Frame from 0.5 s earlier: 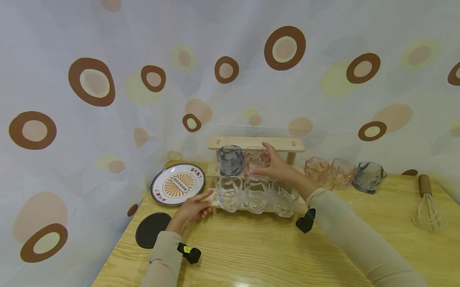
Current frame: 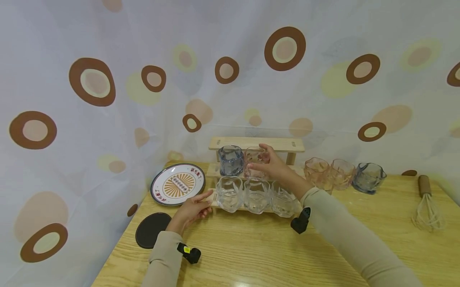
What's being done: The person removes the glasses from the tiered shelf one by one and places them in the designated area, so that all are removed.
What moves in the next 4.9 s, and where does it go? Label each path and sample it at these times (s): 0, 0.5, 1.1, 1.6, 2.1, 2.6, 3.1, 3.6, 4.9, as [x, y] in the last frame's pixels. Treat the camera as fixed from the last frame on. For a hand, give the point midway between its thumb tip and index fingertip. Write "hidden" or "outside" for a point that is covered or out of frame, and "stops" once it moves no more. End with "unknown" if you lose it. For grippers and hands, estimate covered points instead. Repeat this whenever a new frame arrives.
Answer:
pink glass: [257, 163] [257, 162] [261, 162] [266, 161] [286, 156] [321, 157] [351, 173] [360, 189] [345, 194]
right hand: [259, 153] [259, 153] [264, 152] [269, 151] [288, 145] [322, 145] [351, 161] [362, 176] [349, 181]

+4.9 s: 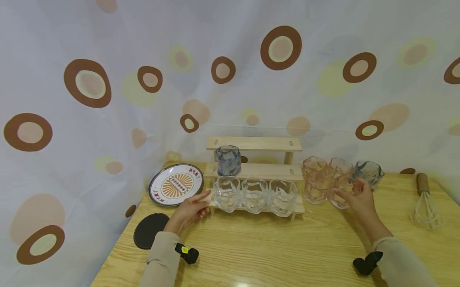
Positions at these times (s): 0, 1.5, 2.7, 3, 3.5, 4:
right hand: [347, 180] [319, 154] [243, 155] [236, 155] stops

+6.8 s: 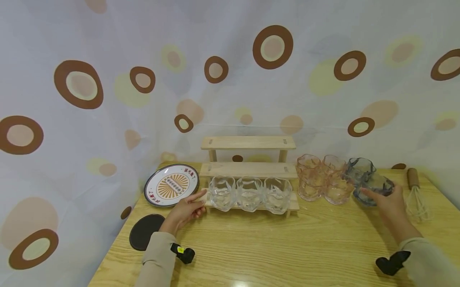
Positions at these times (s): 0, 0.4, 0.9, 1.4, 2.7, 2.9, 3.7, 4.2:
clear glass: [277, 195] [277, 195] [277, 195] [277, 195] [277, 195] [277, 195] [278, 195] [299, 196]

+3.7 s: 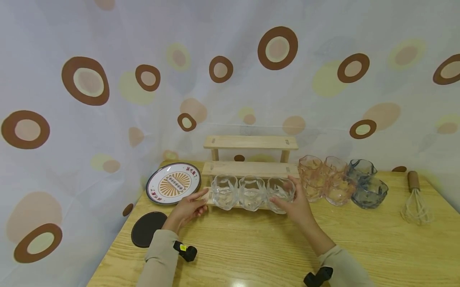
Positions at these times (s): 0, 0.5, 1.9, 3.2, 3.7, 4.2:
clear glass: [281, 195] [301, 196] [317, 205] stops
right hand: [283, 183] [304, 184] [320, 195] [314, 178] [277, 181] [258, 184]

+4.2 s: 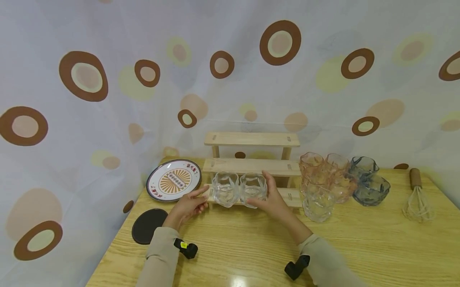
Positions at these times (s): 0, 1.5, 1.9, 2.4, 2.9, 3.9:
clear glass: [253, 190] [281, 186] [320, 179] [361, 190] [356, 202] [351, 208]
right hand: [259, 182] [283, 178] [321, 170] [362, 179] [358, 193] [354, 199]

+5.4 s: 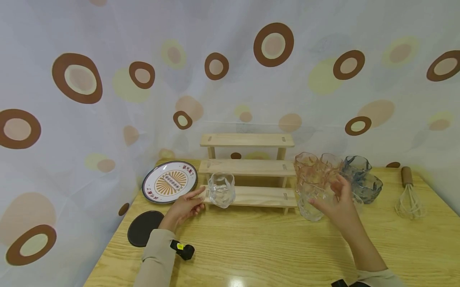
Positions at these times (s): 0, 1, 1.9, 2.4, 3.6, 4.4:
clear glass: [221, 190] [221, 190] [221, 190] [229, 191] [341, 179] [387, 203]
right hand: [325, 183] [235, 179] [227, 179] [233, 180] [343, 169] [382, 195]

